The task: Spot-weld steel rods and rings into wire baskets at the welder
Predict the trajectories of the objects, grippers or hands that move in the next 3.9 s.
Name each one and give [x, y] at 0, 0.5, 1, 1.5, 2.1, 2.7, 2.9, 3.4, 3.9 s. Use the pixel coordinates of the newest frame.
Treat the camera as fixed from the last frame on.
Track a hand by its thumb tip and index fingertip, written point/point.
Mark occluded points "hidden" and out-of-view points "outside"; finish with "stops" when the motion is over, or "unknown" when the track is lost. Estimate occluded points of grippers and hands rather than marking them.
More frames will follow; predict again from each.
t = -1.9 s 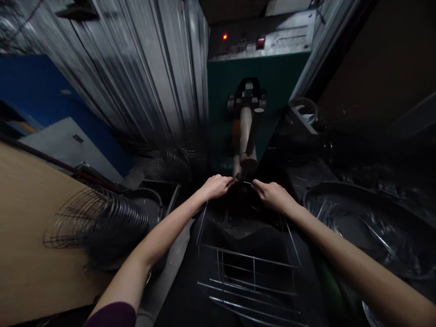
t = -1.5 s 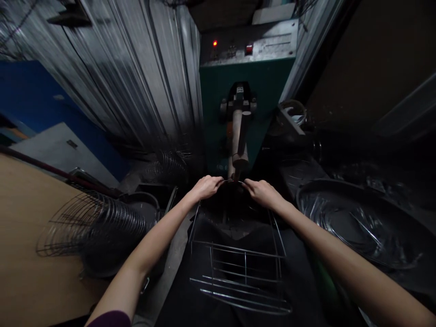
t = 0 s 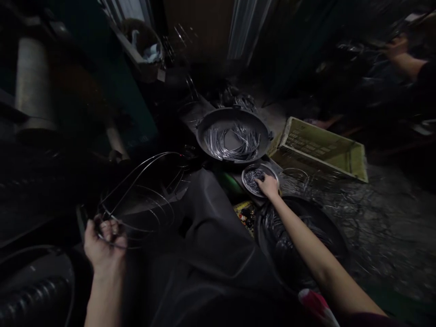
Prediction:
round wire basket: [136, 211] [127, 204] [102, 209] [91, 208] [90, 212] [92, 212] [94, 209] [89, 211] [112, 237]
short steel rod: hidden hidden [131, 178] [113, 175] [106, 174] [111, 173] hidden hidden hidden
left hand: [93, 221]/[105, 217] [92, 207]/[104, 203] [67, 220]/[83, 207] [59, 220]/[77, 207] [46, 220]/[68, 206] [42, 217]/[64, 206] [38, 216]/[60, 205] [42, 220]/[61, 209] [97, 230]/[111, 225]
right hand: [259, 179]/[262, 177] [246, 174]/[247, 172] [124, 177]/[135, 176] [110, 178]/[123, 175] [104, 177]/[118, 174] [113, 177]/[120, 177] [126, 185]/[137, 182] [92, 242]/[102, 239] [72, 224]/[75, 228]

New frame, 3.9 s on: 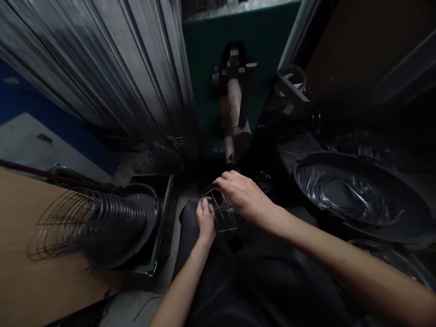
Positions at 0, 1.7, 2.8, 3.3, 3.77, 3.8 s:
round wire basket: [221, 209] [217, 185] [208, 185] stops
left hand: [206, 196]/[211, 199] [199, 182]/[204, 187] [189, 173]/[196, 180] [189, 171]/[196, 178] stops
right hand: [221, 186]/[218, 189] [337, 223]/[341, 223] [238, 168]/[243, 168] [238, 166]/[242, 166] [250, 175]/[253, 174] [251, 176]/[254, 175]

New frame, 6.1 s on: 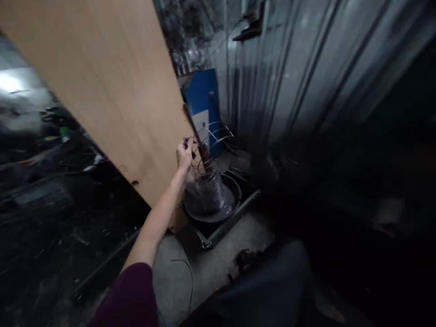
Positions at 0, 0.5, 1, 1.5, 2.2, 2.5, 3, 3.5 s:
round wire basket: [213, 141] outside [415, 326] [415, 326] [415, 326] [404, 325] [422, 279] [429, 266]
curved steel handle wire: hidden hidden hidden hidden outside [408, 268] outside outside
left hand: [194, 137]/[198, 144] [356, 268]/[337, 266] [332, 242]/[321, 239] outside outside [363, 307]/[366, 268] [375, 266]/[382, 229] [384, 253]/[387, 214]

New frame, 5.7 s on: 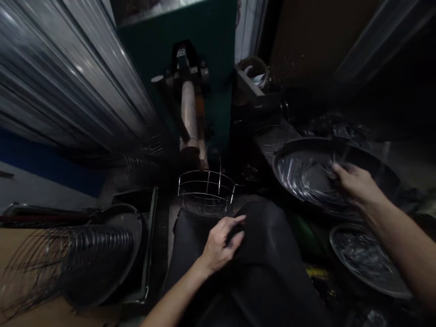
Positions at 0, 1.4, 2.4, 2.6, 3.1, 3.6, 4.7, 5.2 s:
round wire basket: [206, 193] [206, 193] [208, 194] [203, 195] [197, 194] [199, 193] [238, 285] [232, 279]
curved steel handle wire: [220, 173] [220, 173] [212, 180] [200, 170] hidden hidden hidden hidden
curved steel handle wire: hidden [271, 160] [219, 157] [211, 171] [207, 179] [209, 178] [218, 172] [204, 199]
left hand: [239, 234]/[242, 217] [263, 204]/[269, 209] [195, 193]/[181, 165] [192, 191]/[174, 170] [188, 191]/[168, 170] [187, 187]/[167, 166] [183, 224]/[167, 191] [203, 218]/[213, 205]

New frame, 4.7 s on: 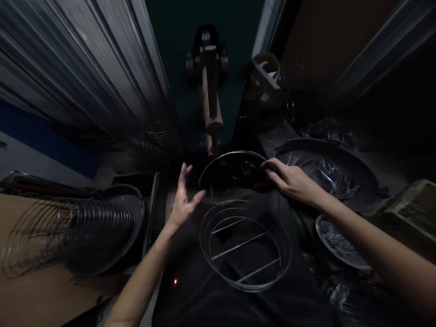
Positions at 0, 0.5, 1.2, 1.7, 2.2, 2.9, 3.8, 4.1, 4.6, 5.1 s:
round wire basket: [245, 245] [239, 243] [231, 237] [236, 233] [232, 204] [215, 168] [212, 165] [208, 165] [206, 166] [216, 180]
curved steel handle wire: hidden hidden [229, 178] [230, 182] [233, 163] hidden hidden hidden hidden hidden
curved steel handle wire: [232, 153] [214, 178] [234, 178] [239, 182] [239, 163] [218, 152] [223, 149] hidden hidden hidden
left hand: [203, 192]/[186, 165] [219, 190]/[224, 183] [235, 194]/[243, 189] [225, 249]/[221, 226] [222, 211]/[222, 186] [210, 175]/[198, 152] [205, 168]/[193, 144] [201, 167]/[187, 145] [201, 165]/[189, 147] [208, 184]/[199, 161]
right hand: [265, 171]/[261, 168] [221, 172]/[213, 166] [226, 215]/[225, 214] [229, 204]/[230, 205] [226, 173]/[232, 173] [214, 140]/[223, 141] [216, 132]/[225, 138] [212, 139]/[220, 139] [210, 139]/[218, 138] unknown

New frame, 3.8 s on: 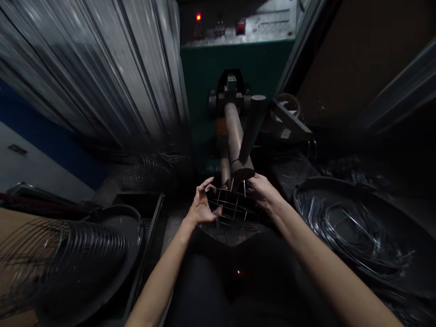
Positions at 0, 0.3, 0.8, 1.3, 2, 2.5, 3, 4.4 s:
round wire basket: [233, 210] [228, 209] [226, 209] [238, 231] [275, 287] [257, 284] outside [254, 326]
curved steel handle wire: [245, 188] hidden hidden hidden [305, 218] [280, 252] [266, 270] [232, 193]
left hand: [220, 206]/[210, 179] [217, 205]/[203, 179] [217, 203]/[205, 180] [223, 228]/[216, 201] [226, 301]/[240, 261] [250, 266]/[248, 275] [242, 267]/[242, 278] [224, 197]/[226, 195]
right hand: [238, 169]/[246, 175] [233, 176]/[241, 176] [230, 175]/[239, 174] unknown

